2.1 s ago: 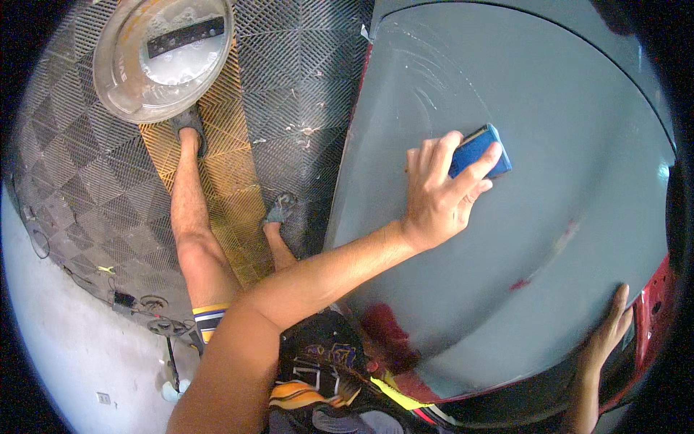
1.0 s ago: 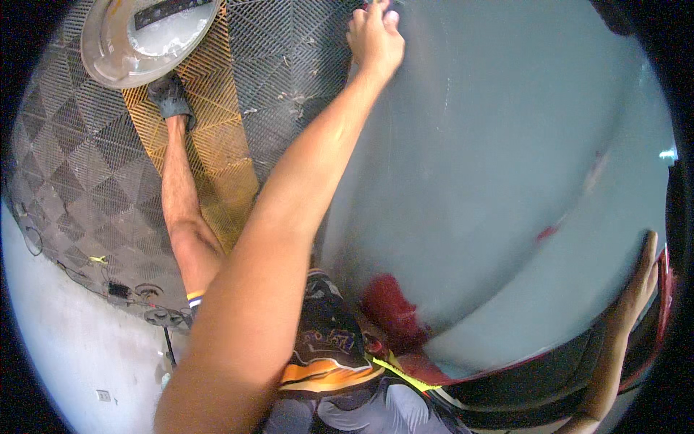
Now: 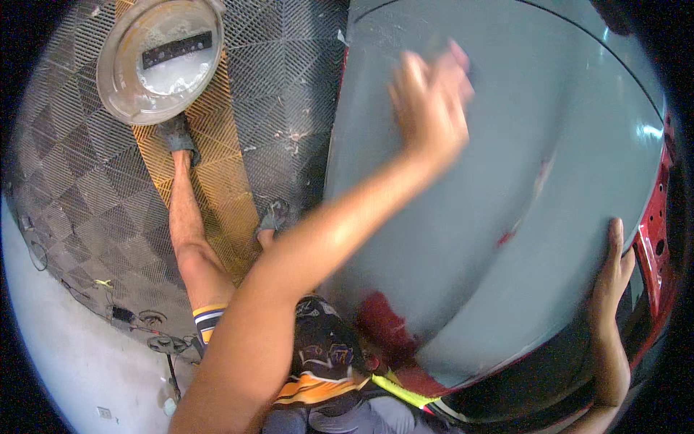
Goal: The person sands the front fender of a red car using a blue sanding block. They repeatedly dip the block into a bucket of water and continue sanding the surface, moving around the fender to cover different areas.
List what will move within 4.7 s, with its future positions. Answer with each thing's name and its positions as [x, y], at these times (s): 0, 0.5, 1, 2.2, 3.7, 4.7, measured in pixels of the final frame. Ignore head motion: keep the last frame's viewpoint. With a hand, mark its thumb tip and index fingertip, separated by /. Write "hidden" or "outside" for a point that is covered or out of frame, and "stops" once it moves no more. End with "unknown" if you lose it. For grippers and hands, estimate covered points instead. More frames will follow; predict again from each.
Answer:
blue sanding block: [458, 72] [512, 61] [421, 29] [437, 5] hidden hidden
left hand: [460, 86]/[455, 66] [526, 72]/[522, 44] [436, 38]/[425, 17] [451, 5]/outside unknown
right hand: [618, 228]/[612, 220] [617, 241]/[611, 235] [609, 257]/[605, 252] [600, 242]/[594, 240] [574, 209]/[564, 217] [268, 300]/[268, 299]

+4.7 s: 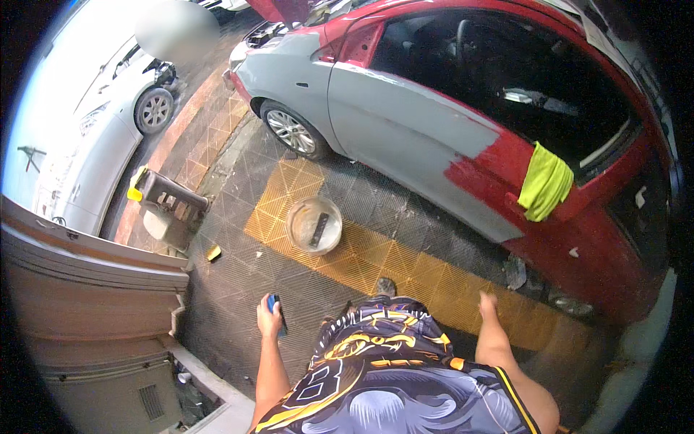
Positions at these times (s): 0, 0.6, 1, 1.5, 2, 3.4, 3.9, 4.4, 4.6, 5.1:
blue sanding block: [276, 310] [255, 351] [243, 374] [207, 323] [216, 340] [248, 344] [238, 406] [247, 386] [243, 386] [247, 358]
left hand: [278, 303]/[266, 293] [263, 393]/[254, 393] [243, 365]/[226, 360] [224, 326]/[190, 318] [235, 343]/[197, 338] [255, 345]/[237, 337] [239, 396]/[227, 395] [252, 382]/[237, 376] [248, 383]/[234, 378] [251, 355]/[241, 351]
right hand: [480, 292]/[483, 294] [358, 318]/[360, 311] [336, 379]/[321, 355] [320, 390]/[311, 371] [324, 381]/[317, 362] [354, 336]/[360, 318] outside outside outside outside

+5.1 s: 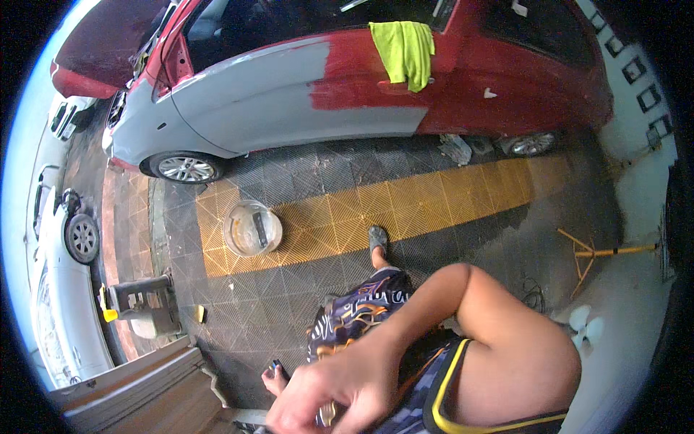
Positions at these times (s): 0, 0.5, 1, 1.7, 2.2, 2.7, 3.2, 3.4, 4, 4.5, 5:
blue sanding block: [278, 371] [303, 349] [313, 333] [257, 283] [288, 306] [267, 235] [270, 230] [268, 223] [251, 146] [255, 148] [236, 140]
left hand: [278, 366]/[269, 370] [288, 342]/[289, 346] [299, 321]/[301, 328] [238, 276]/[246, 278] [273, 304]/[279, 305] [260, 233]/[257, 242] [273, 226]/[267, 231] [261, 224]/[262, 230] [253, 142]/[250, 148] [258, 144]/[253, 149] [237, 135]/[234, 141]
right hand: outside [443, 212]/[447, 217] [413, 201]/[416, 202] [338, 61]/[337, 57] [230, 62]/[240, 47] [243, 43]/[252, 36] outside [219, 5]/outside [211, 35]/[216, 23] [206, 35]/[213, 24] [216, 33]/[222, 23]

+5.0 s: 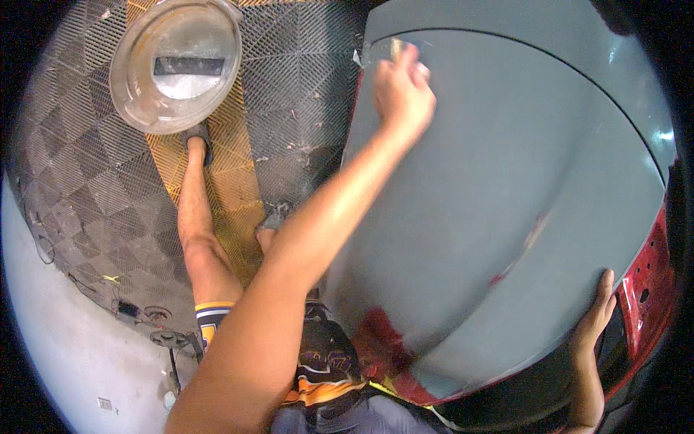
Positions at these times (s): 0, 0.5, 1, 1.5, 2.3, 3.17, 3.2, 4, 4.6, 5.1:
blue sanding block: [409, 59] [533, 86] [556, 107] [544, 83] [573, 121] [558, 122] [548, 103] [511, 75] [514, 72] [543, 105]
left hand: [419, 72]/[407, 51] [554, 111]/[537, 75] [571, 115]/[555, 77] [565, 100]/[549, 60] [601, 109]/[577, 67] [567, 105]/[546, 63] [565, 117]/[545, 75] [536, 62]/[512, 31] [540, 57]/[512, 28] [563, 88]/[537, 51]
right hand: [605, 282]/[603, 271] [597, 263]/[587, 257] [596, 254]/[581, 244] [592, 252]/[578, 243] [616, 249]/[569, 252] [616, 244]/[570, 236] [616, 242]/[571, 236] [622, 245]/[573, 249] stops

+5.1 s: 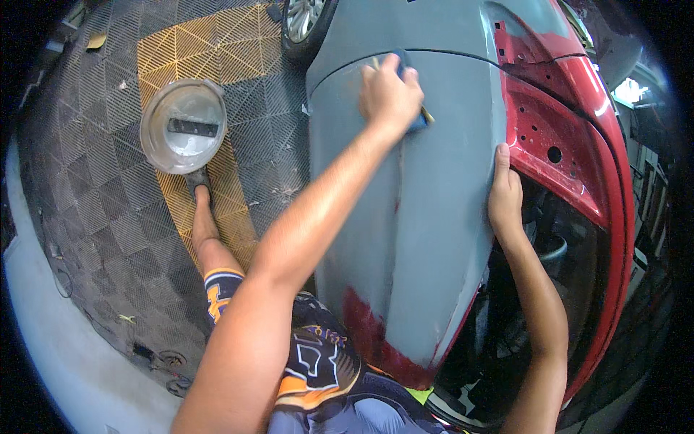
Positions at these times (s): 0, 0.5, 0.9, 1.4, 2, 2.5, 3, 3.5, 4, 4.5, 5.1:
blue sanding block: [401, 89] [376, 81] [386, 89] [372, 80] [314, 92] [372, 81] [378, 92] [316, 98] [391, 103] [384, 113] [333, 112]
left hand: [405, 71]/[387, 59] [387, 69]/[370, 58] [392, 84]/[380, 73] [372, 82]/[359, 69] [323, 94]/[318, 87] [384, 92]/[373, 70] [393, 102]/[380, 82] [325, 92]/[319, 92] [408, 111]/[393, 91] [382, 115]/[371, 98] [348, 111]/[337, 101]
right hand: [506, 139]/[485, 174] [506, 139]/[485, 174] [513, 151]/[490, 174] [527, 164]/[502, 172] [552, 182]/[552, 180] [540, 175]/[531, 175] [535, 171]/[521, 175] [532, 159]/[515, 164] [526, 161]/[505, 169] [540, 172]/[532, 171] [543, 168]/[540, 167]

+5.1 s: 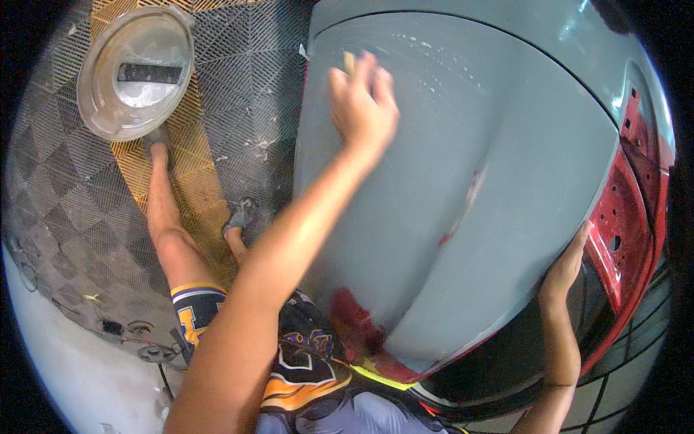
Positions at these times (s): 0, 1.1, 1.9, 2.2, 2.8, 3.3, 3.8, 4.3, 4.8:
blue sanding block: [361, 69] hidden hidden [430, 100] [423, 91] [420, 164] [406, 221] [389, 261] [405, 236]
left hand: [384, 75]/[369, 56] [442, 81]/[437, 55] [424, 102]/[427, 76] [454, 130]/[453, 104] [451, 116]/[454, 91] [421, 188]/[436, 174] [400, 231]/[424, 229] [393, 274]/[405, 262] [410, 256]/[422, 240]
right hand: [586, 228]/[575, 211] [587, 199]/[560, 184] [593, 192]/[567, 173] [591, 201]/[565, 185] [592, 192]/[568, 180] [590, 199]/[573, 186] [592, 203]/[573, 190] [590, 202]/[580, 185] [584, 213]/[587, 193]

